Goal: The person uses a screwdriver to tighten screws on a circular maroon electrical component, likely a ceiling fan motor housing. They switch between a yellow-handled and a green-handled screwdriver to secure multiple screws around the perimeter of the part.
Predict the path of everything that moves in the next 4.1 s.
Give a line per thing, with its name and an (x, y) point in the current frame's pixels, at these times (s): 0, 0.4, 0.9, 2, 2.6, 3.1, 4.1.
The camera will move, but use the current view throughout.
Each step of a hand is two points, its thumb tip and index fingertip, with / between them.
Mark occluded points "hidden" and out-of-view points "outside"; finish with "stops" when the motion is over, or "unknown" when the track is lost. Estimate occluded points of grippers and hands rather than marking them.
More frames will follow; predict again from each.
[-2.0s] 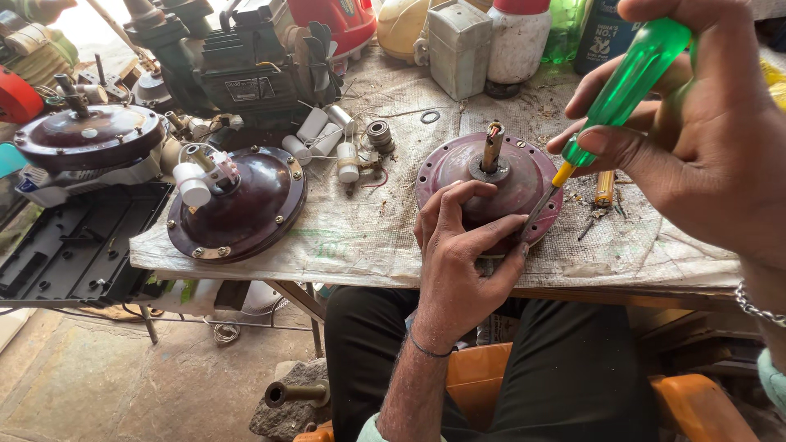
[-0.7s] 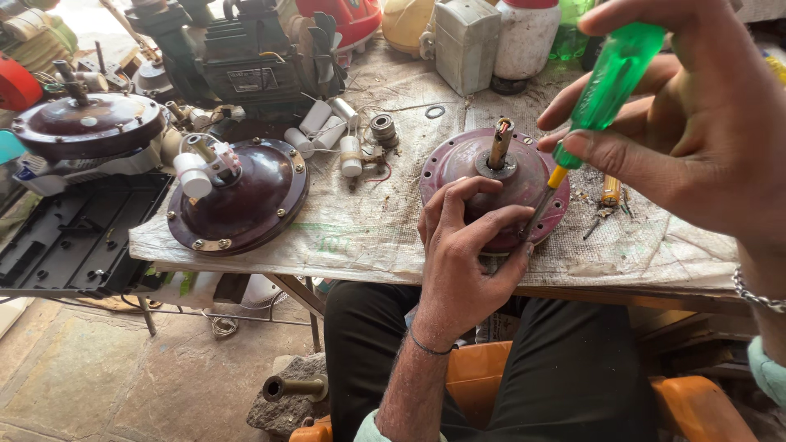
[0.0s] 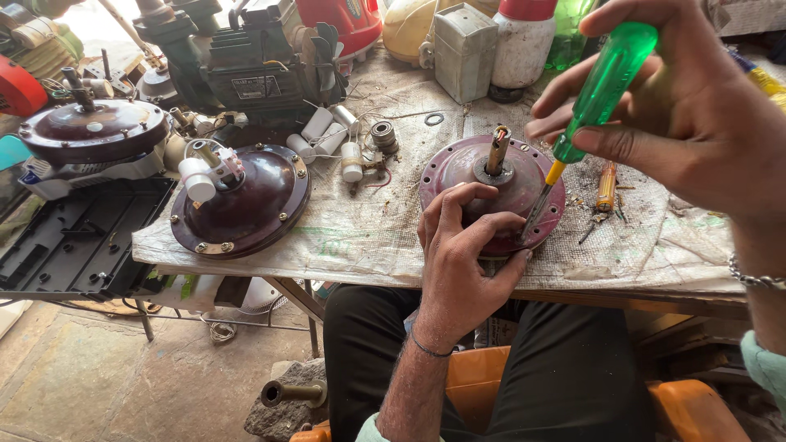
green-handled screwdriver: (582, 123) (579, 127) (561, 145) (575, 136) (573, 148) (583, 146) (572, 141)
left hand: (521, 261)/(519, 227) (521, 259)/(518, 227) (520, 257)/(514, 224) (523, 254)/(520, 228) (529, 167)/(474, 126) (525, 163)/(479, 142) (522, 165)/(475, 148)
right hand: (576, 139)/(579, 31) (565, 147)/(588, 31) (551, 168)/(566, 65) (573, 153)/(584, 52) (654, 19)/(629, 91) (634, 32)/(590, 85) (538, 162)/(559, 48)

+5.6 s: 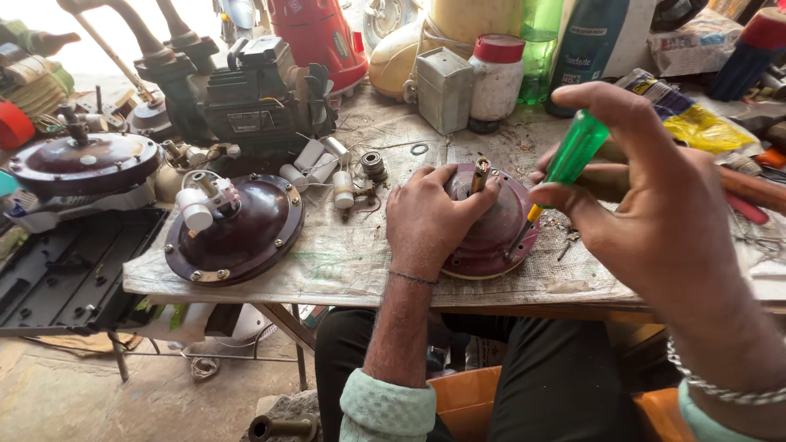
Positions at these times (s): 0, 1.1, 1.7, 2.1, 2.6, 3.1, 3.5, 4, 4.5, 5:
green-handled screwdriver: (559, 174) (619, 151) (504, 251) (575, 205) (635, 201) (658, 203) (678, 193) (680, 194) (688, 196) (685, 199)
left hand: (499, 191)/(456, 176) (493, 211)/(428, 206) (337, 223)/(329, 231) (346, 219)/(327, 224) (484, 262)/(488, 247) (488, 268)/(504, 254) (480, 264)/(494, 252) (486, 266)/(496, 254) (489, 264)/(492, 253) (493, 265)/(495, 254)
right hand: (549, 193)/(570, 104) (606, 173)/(621, 122) (476, 289)/(506, 249) (538, 245)/(581, 195) (572, 226)/(610, 180) (611, 212)/(629, 153) (650, 200)/(662, 142) (652, 202)/(664, 140) (661, 212)/(677, 134) (660, 212)/(680, 136)

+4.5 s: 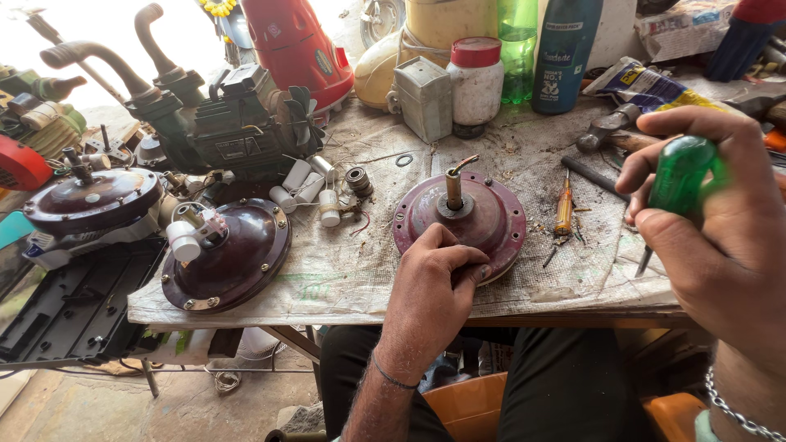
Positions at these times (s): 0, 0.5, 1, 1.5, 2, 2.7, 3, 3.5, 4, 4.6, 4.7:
green-handled screwdriver: (674, 192) (672, 194) (677, 196) (675, 195) (681, 195) (525, 267) (521, 269) (508, 282) stops
left hand: (482, 270)/(485, 258) (485, 271)/(487, 260) (487, 275)/(487, 261) (491, 274)/(484, 262) (489, 278)/(491, 262) (481, 286)/(469, 259) (483, 285)/(469, 256) (473, 286)/(466, 259) (476, 284)/(468, 260) stops
right hand: (649, 208)/(656, 128) (649, 209)/(660, 129) (657, 217)/(665, 130) (653, 215)/(665, 129) (666, 214)/(674, 125) (494, 284)/(499, 261) (491, 286)/(487, 255) (504, 299)/(480, 257) (499, 301)/(477, 261) (501, 296)/(485, 263) (500, 295)/(486, 262)

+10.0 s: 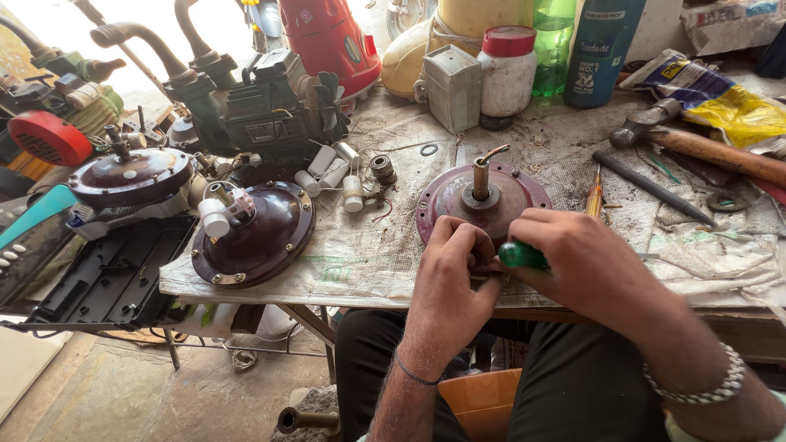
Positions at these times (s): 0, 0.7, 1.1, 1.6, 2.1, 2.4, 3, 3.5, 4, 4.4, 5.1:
green-handled screwdriver: (528, 255) (606, 198) (593, 192) (558, 182) (529, 171) (531, 165) (537, 169) (545, 173) (533, 178) (533, 176) (544, 191)
left hand: (494, 276)/(487, 255) (499, 268)/(508, 247) (504, 267)/(512, 245) (506, 267)/(513, 243) (510, 277)/(506, 250) (509, 275)/(504, 248) (507, 273)/(510, 249) (514, 270)/(511, 249) (511, 265)/(507, 253) (507, 187)/(494, 148) (519, 187)/(496, 182)
right hand: (501, 271)/(514, 249) (589, 217)/(688, 118) (564, 210)/(658, 119) (537, 202)/(589, 105) (499, 204)/(513, 95) (497, 197)/(514, 76) (513, 197)/(532, 85) (520, 200)/(540, 105) (527, 173)/(519, 123) (542, 112)/(533, 167) (545, 104)/(558, 174)

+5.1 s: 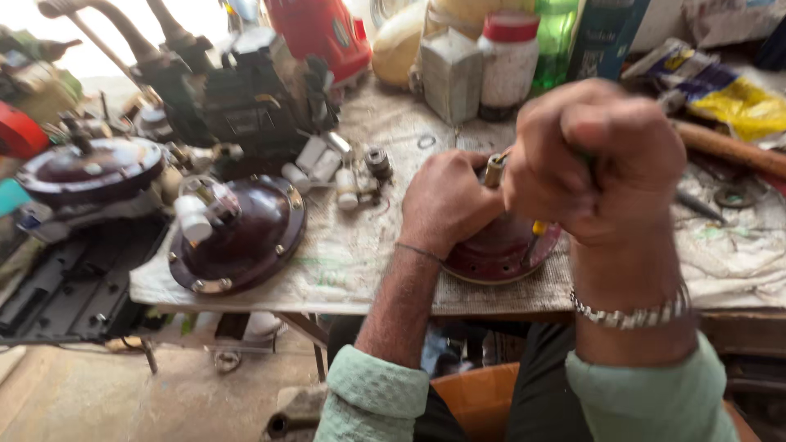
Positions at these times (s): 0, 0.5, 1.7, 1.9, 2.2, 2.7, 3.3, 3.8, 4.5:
green-handled screwdriver: (565, 190) (570, 181) (603, 142) (638, 118) (614, 162) (578, 173) (562, 175) (553, 204) (596, 188)
maroon fan motor housing with bare shaft: (495, 222) (490, 221) (479, 218) (482, 221) (489, 219) (489, 220) (489, 220) (497, 232) (485, 221)
left hand: (520, 182)/(494, 176) (514, 180)/(487, 178) (508, 227)/(430, 194) (471, 281)/(439, 204) (524, 280)/(500, 232) (538, 277)/(518, 253) (513, 270)/(513, 251) (519, 182)/(492, 179) (514, 253)/(509, 194)
right hand: (572, 95)/(577, 172) (596, 80)/(612, 158) (628, 65)/(637, 53) (618, 113)/(682, 12) (589, 175)/(664, 65) (556, 194)/(595, 98) (547, 184)/(564, 104) (571, 112)/(559, 168) (677, 92)/(660, 163)

